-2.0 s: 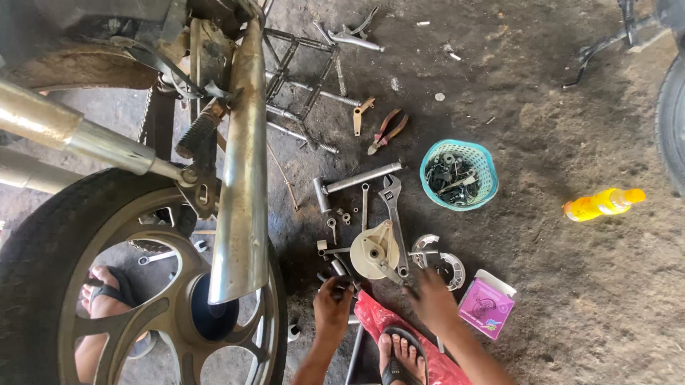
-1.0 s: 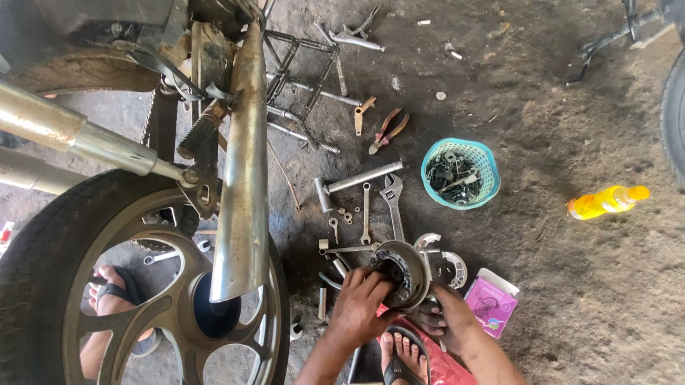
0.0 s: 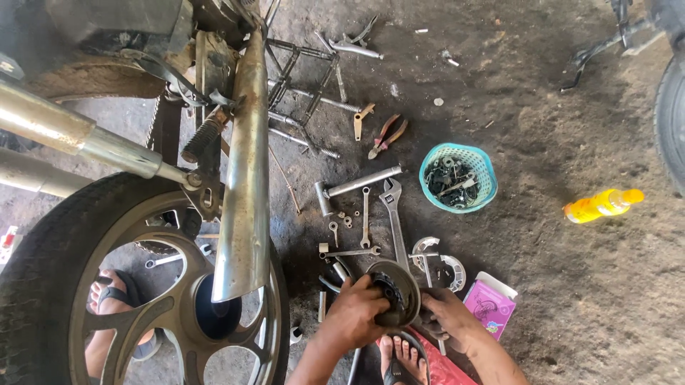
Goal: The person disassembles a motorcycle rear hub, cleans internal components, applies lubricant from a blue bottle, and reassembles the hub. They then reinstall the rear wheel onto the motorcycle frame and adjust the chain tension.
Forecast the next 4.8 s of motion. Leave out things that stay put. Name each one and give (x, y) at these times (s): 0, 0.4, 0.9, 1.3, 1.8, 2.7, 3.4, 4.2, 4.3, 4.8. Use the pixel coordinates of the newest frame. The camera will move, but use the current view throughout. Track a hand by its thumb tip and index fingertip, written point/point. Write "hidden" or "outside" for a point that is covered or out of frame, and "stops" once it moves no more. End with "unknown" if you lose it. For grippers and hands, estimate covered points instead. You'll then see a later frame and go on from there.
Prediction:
round metal brake backing plate: (394, 293) (392, 303) (391, 312) (389, 307) (394, 281) (383, 271) (371, 270) (387, 273) stops
worn dark brake shoe pair: (385, 294) (380, 303) (371, 299) (347, 268) (317, 240) stops
left hand: (391, 336)/(383, 313) (391, 332)/(393, 280) (369, 314)/(382, 288) (353, 275)/(343, 254) (384, 277)/(380, 266) (351, 277)/(346, 260) (343, 285)/(348, 280) (370, 291)/(358, 273) (368, 287)/(358, 272) (366, 289)/(360, 277)
right hand: (419, 295)/(409, 298) (412, 298)/(412, 295) (415, 310)/(408, 303) (415, 300)/(410, 306) (435, 278)/(417, 286) (385, 288)/(391, 272) (381, 290)/(384, 274) (408, 286)/(412, 299) (415, 295)/(416, 287) (448, 280)/(445, 269)

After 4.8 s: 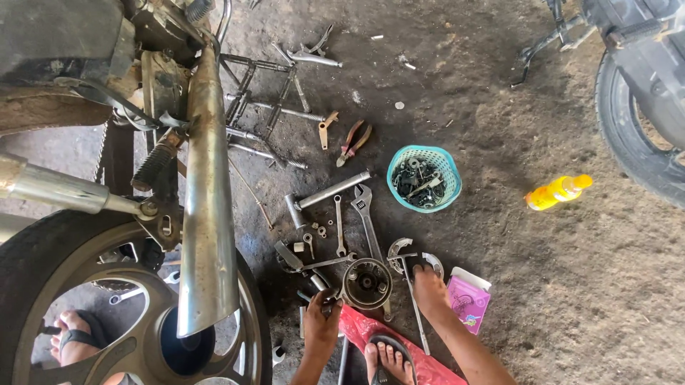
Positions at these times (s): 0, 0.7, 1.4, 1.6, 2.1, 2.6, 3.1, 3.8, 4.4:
new silver brake shoe: (394, 250) (394, 250) (394, 250) (394, 250) (394, 250) (392, 254) (380, 278) (319, 290) (336, 315)
slim T-handle socket wrench: (413, 296) (413, 296) (411, 287) (458, 293) (472, 295) stops
left hand: (340, 301)/(333, 290) (345, 300)/(341, 290) (341, 300)/(339, 290) (338, 297)/(337, 287) (334, 297)/(333, 288) (344, 301)/(343, 291) (367, 285)/(365, 271) (329, 290)/(330, 275) (336, 298)/(348, 286)
right hand: (421, 280)/(417, 269) (423, 280)/(420, 275) (405, 287)/(413, 282) (452, 278)/(461, 292) (410, 281)/(408, 267) (406, 254)/(412, 260) (380, 303)/(385, 288) (390, 298)/(378, 288) (379, 307)/(382, 294)

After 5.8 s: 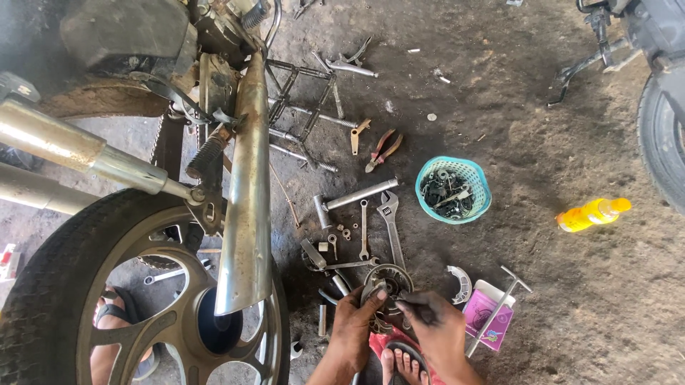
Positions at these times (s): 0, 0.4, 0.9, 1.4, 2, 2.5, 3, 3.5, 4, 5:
new silver brake shoe: (371, 293) (369, 295) (368, 291) (368, 285) (362, 283) (356, 283) (357, 290) (361, 292) (359, 292) (372, 289)
new silver brake shoe: (463, 282) (463, 282) (463, 282) (463, 282) (458, 279) (418, 291) (392, 303) (395, 302) (391, 301) (403, 297)
left hand: (383, 292)/(387, 288) (374, 277)/(379, 275) (376, 271)/(383, 275) (384, 276)/(387, 275) (376, 282)/(377, 280) (374, 283)/(371, 273) (375, 291)/(369, 279) (379, 293)/(372, 279) (376, 291)/(369, 282) (382, 294)/(377, 276)
right hand: (402, 309)/(407, 300) (409, 303)/(409, 294) (400, 315)/(400, 307) (402, 319)/(403, 310) (455, 286)/(473, 276) (419, 301)/(415, 294) (395, 308)/(393, 298) (395, 307)/(387, 302) (392, 308)/(385, 299) (403, 304)/(408, 287)

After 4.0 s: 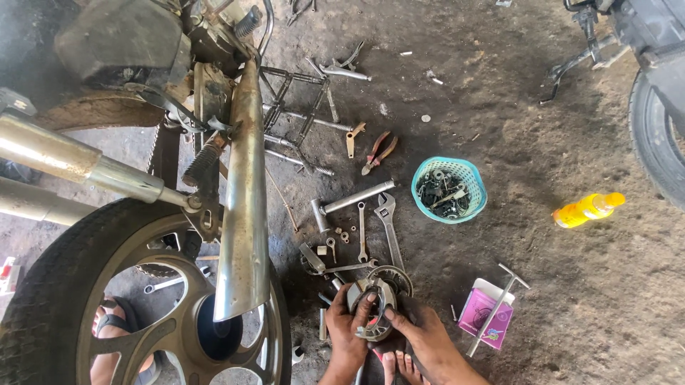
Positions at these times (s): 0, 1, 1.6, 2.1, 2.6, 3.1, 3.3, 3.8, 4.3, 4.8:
new silver brake shoe: (356, 297) (369, 294) (373, 300) (374, 298) (375, 298) (379, 298) (379, 297) (373, 262) (375, 282) (373, 276)
new silver brake shoe: (387, 306) (399, 301) (412, 307) (411, 304) (410, 303) (411, 301) (411, 300) (402, 261) (397, 279) (392, 273)
left hand: (373, 296)/(366, 287) (378, 299)/(374, 281) (385, 325)/(384, 282) (390, 324)/(386, 283) (395, 320)/(389, 281) (396, 321)/(387, 284) (394, 320)/(387, 283) (369, 272)/(370, 261) (377, 296)/(375, 293) (372, 289)/(371, 286)
right hand: (389, 312)/(382, 304) (400, 309)/(405, 291) (423, 301)/(425, 294) (414, 297)/(410, 293) (412, 293)/(409, 291) (414, 292)/(408, 287) (413, 290)/(409, 288) (405, 250)/(413, 247) (386, 267)/(387, 268) (384, 263)/(389, 264)

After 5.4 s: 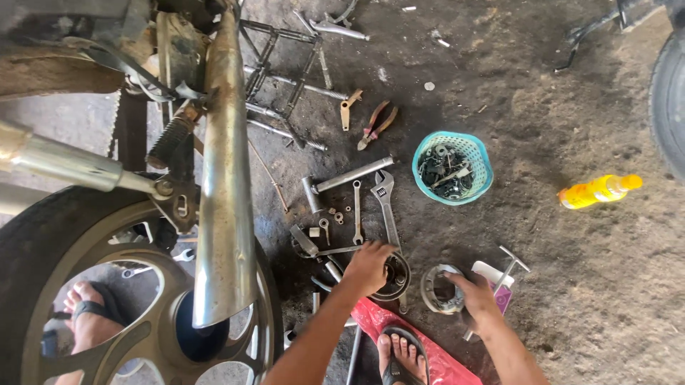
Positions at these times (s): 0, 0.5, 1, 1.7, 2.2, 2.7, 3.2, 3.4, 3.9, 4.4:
round metal brake backing plate: (386, 276) (377, 286) (390, 272) (381, 270) (381, 271) (387, 274) (414, 284) stops
new silver brake shoe: (429, 290) (429, 291) (417, 287) (367, 282) (368, 274) (376, 271) (421, 285) (423, 292) (418, 287) (420, 287)
new silver brake shoe: (455, 289) (456, 291) (445, 285) (376, 282) (377, 273) (403, 276) (439, 280) stops
left hand: (386, 270)/(393, 246) (382, 279)/(389, 250) (378, 271)/(369, 260) (364, 286)/(360, 273) (365, 272)/(356, 262) (388, 282)/(374, 259) (420, 290)/(401, 260) (425, 297)/(407, 250) (430, 311)/(415, 260) (435, 310)/(413, 256)
right hand: (449, 274)/(451, 271) (450, 279)/(457, 274) (440, 276)/(445, 262) (369, 288)/(374, 270) (367, 278)/(387, 265) (397, 275)/(403, 260) (440, 277)/(438, 267) (437, 281)/(435, 269) (428, 287)/(432, 274) (431, 284)/(441, 274)

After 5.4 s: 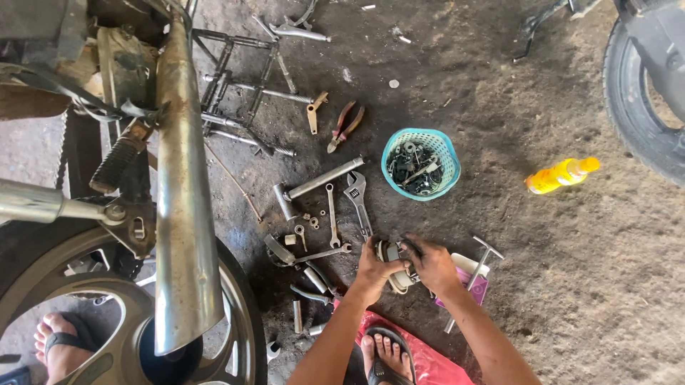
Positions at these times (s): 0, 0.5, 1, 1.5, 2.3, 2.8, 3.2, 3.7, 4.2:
round metal brake backing plate: (387, 264) (394, 265) (394, 267) (394, 264) (382, 271) (371, 280) (370, 279) (372, 276) (374, 288)
new silver brake shoe: (396, 264) (404, 267) (402, 268) (399, 262) (380, 268) (361, 277) (360, 275) (363, 273) (386, 306)
new silver brake shoe: (410, 256) (417, 261) (413, 261) (411, 258) (396, 263) (387, 274) stops
left hand: (408, 266)/(383, 235) (419, 270)/(396, 237) (415, 268)/(392, 237) (414, 265)/(387, 237) (392, 276)/(371, 241) (366, 282)/(366, 248) (367, 283)/(365, 247) (366, 284)/(352, 244) (358, 296)/(352, 295)
right hand: (404, 248)/(404, 236) (415, 253)/(421, 240) (417, 256)/(420, 235) (411, 249)/(414, 230) (391, 247)/(393, 244) (383, 269)/(378, 244) (384, 275)/(379, 245) (391, 251)/(400, 244) (409, 261)/(375, 266)

